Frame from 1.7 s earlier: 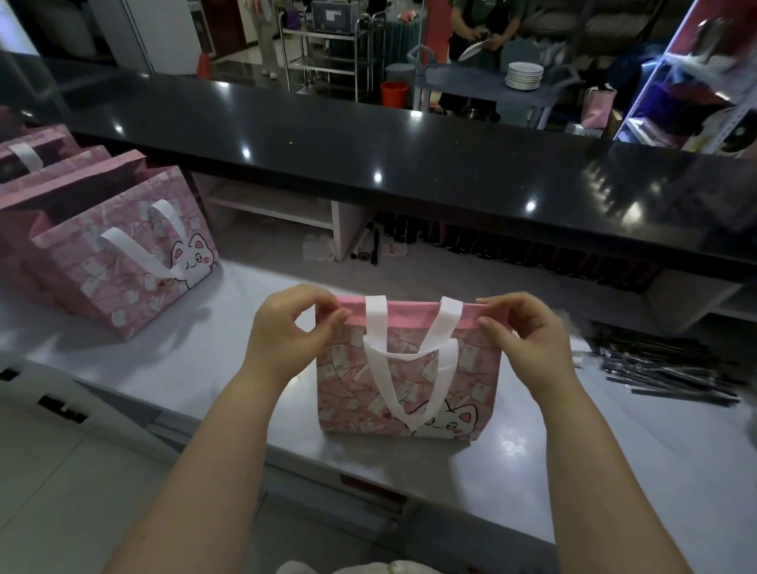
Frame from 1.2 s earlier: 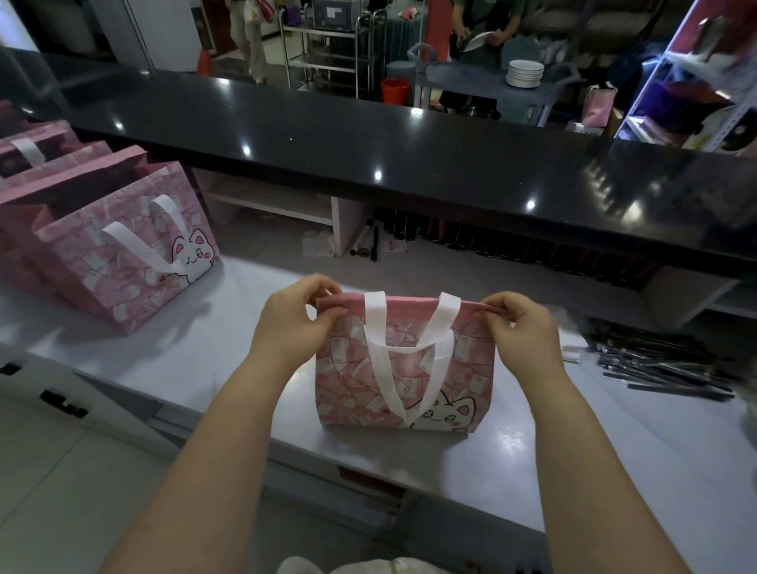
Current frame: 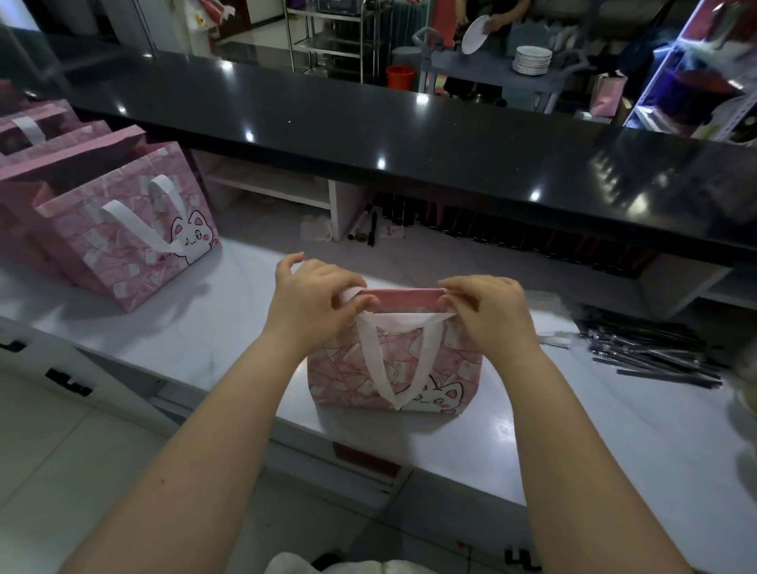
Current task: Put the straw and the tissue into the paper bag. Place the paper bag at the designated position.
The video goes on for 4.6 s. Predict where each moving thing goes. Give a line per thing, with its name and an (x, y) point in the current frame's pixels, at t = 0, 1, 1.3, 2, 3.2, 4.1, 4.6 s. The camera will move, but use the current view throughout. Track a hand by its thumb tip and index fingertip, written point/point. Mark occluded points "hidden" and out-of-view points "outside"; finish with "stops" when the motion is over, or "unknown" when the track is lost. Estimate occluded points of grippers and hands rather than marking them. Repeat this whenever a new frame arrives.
pink cat-print bag: (396, 353) (391, 338) (394, 337) (390, 328) outside outside outside
left hand: (372, 293)/(359, 287) (318, 291)/(310, 274) (315, 378)/(311, 361) (311, 375)/(312, 364) outside outside outside
right hand: (444, 295)/(438, 284) (465, 297)/(472, 266) (458, 374)/(469, 356) (461, 375)/(464, 371) outside outside outside

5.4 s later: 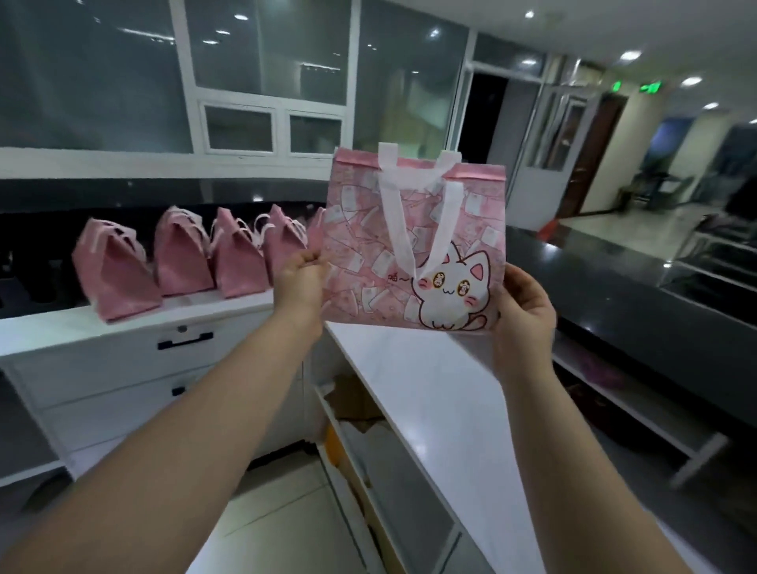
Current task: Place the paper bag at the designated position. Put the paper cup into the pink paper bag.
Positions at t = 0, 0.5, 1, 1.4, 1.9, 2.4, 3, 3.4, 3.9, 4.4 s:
pink cat-print bag: (414, 243) (482, 180) (493, 213) (512, 221) (513, 231) (510, 227) stops
left hand: (326, 265)/(329, 253) (421, 200)/(425, 189) (458, 220)/(459, 215) (483, 235)/(485, 229) (484, 226)/(483, 210) (478, 231)/(473, 228) (464, 237)/(462, 231) (477, 236)/(484, 228) (559, 321)/(584, 311) outside
right hand: (491, 281)/(493, 269) (543, 207)/(550, 180) (503, 257)/(521, 235) (489, 234)/(512, 231) (490, 229)/(521, 221) (492, 237)/(497, 230) (492, 246)/(500, 241) (505, 250)/(510, 241) (587, 368)/(604, 346) outside

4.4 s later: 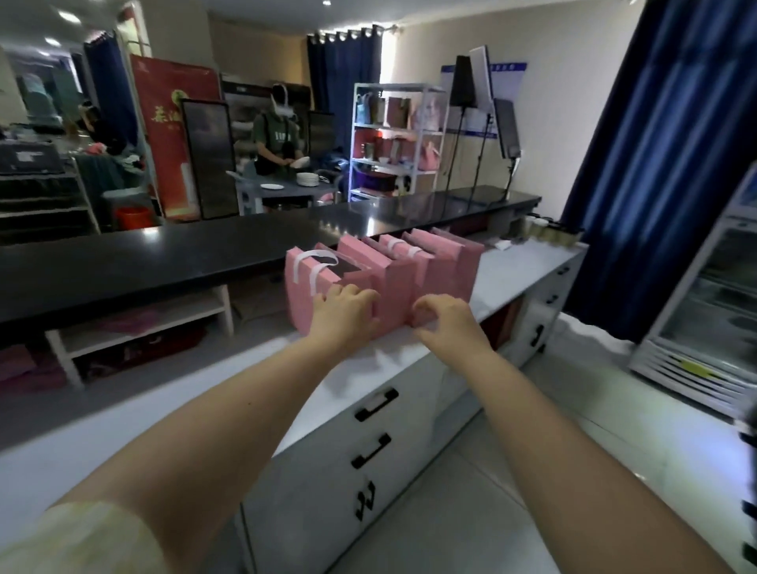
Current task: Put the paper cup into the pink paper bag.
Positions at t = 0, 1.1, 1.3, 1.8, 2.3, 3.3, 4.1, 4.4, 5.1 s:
pink cat-print bag: (450, 266) (450, 266) (450, 266) (450, 266) (450, 266) (459, 259) (490, 251) (482, 260) (527, 250)
left hand: (375, 317)/(376, 300) (483, 252)/(491, 240) (478, 248)/(483, 236) (462, 225)/(459, 220) (443, 217)/(437, 217) (461, 230)/(457, 228) (500, 244)/(482, 250) (480, 276)/(479, 269) (505, 261)/(508, 257)
right hand: (421, 331)/(414, 310) (521, 271)/(517, 257) (521, 255)/(516, 243) (493, 228)/(485, 221) (451, 221)/(445, 218) (443, 233)/(444, 231) (493, 234)/(487, 238) (497, 256)/(497, 250) (548, 249)/(548, 245)

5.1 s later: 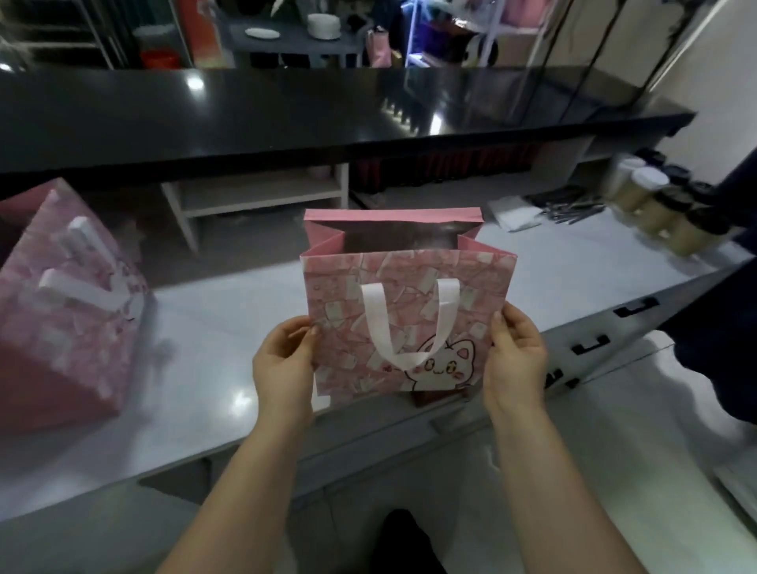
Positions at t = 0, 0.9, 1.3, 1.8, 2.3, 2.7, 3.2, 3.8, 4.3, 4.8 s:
pink cat-print bag: (406, 308) (680, 257) (635, 200) (601, 182) (625, 187) (628, 191) (628, 191) (628, 191) (633, 192) (601, 204)
brown paper cup with black lid: (698, 231) (698, 231) (698, 231) (698, 231) (698, 231) (698, 231) (693, 226) (701, 223) (685, 132) (609, 145)
left hand: (315, 325)/(317, 320) (560, 275)/(563, 271) (545, 228)/(550, 222) (546, 211)/(546, 202) (577, 232)/(560, 221) (639, 253)/(626, 239) (693, 228)/(684, 207) (708, 196)/(703, 174) (654, 143)/(648, 133) (597, 170)/(594, 153)
right hand: (496, 313)/(496, 305) (699, 288)/(714, 277) (661, 230)/(672, 218) (637, 199)/(634, 194) (641, 201)/(645, 192) (664, 234)/(667, 223) (704, 226)/(709, 203) (714, 230)/(724, 190) (700, 147)/(707, 98) (622, 153)/(620, 110)

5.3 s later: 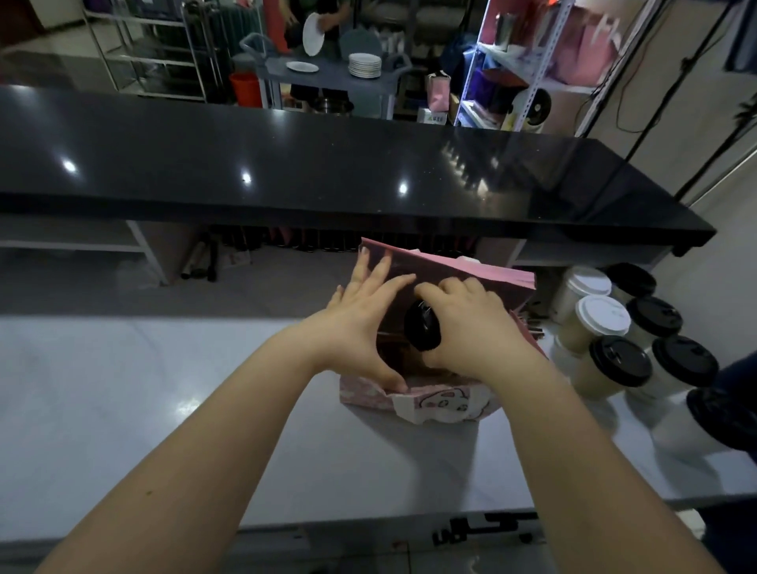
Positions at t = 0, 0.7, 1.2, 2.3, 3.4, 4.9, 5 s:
brown paper cup with black lid: (426, 327) (395, 341) hidden hidden hidden hidden hidden
brown paper cup with black lid: (610, 366) (610, 366) (610, 366) (610, 366) (646, 351) (513, 308) (518, 309)
left hand: (403, 385)/(413, 271) (406, 398)/(410, 282) (403, 396)/(400, 285) (633, 311)/(624, 283) (627, 338)/(628, 308) (447, 371)/(459, 264) (445, 374)/(454, 262)
right hand: (418, 349)/(414, 285) (384, 364)/(384, 303) (375, 354)/(370, 314) (672, 334)/(658, 298) (638, 368)/(664, 326) (499, 325)/(506, 266) (509, 333)/(514, 270)

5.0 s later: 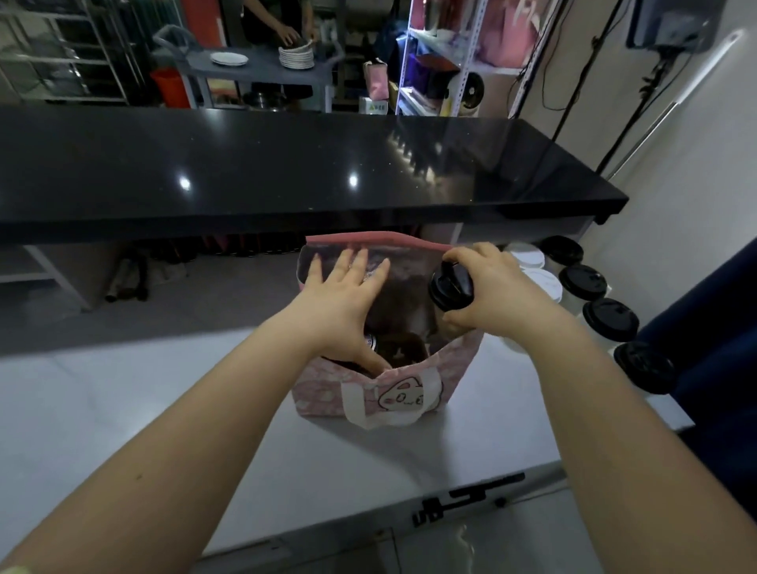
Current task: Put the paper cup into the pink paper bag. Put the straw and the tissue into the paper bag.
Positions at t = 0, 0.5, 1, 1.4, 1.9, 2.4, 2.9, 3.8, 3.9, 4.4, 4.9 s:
brown paper cup with black lid: (453, 293) (399, 321) (396, 342) hidden hidden hidden hidden (416, 353) stops
left hand: (387, 367)/(386, 254) (389, 384)/(382, 268) (391, 372)/(379, 260) (385, 368)/(388, 260) (386, 361)/(387, 257) (397, 279)/(404, 247) (450, 227)/(461, 219) (442, 265)/(457, 253) (441, 270)/(455, 260) (421, 285)/(439, 278) (428, 270)/(441, 263)
right hand: (445, 318)/(444, 256) (402, 347)/(393, 287) (398, 365)/(392, 307) (384, 357)/(387, 311) (382, 348)/(386, 298) (433, 301)/(421, 264) (494, 251)/(480, 228) (480, 283)/(461, 273) (475, 287)/(455, 277) (438, 296)/(429, 285) (441, 282)/(437, 282)

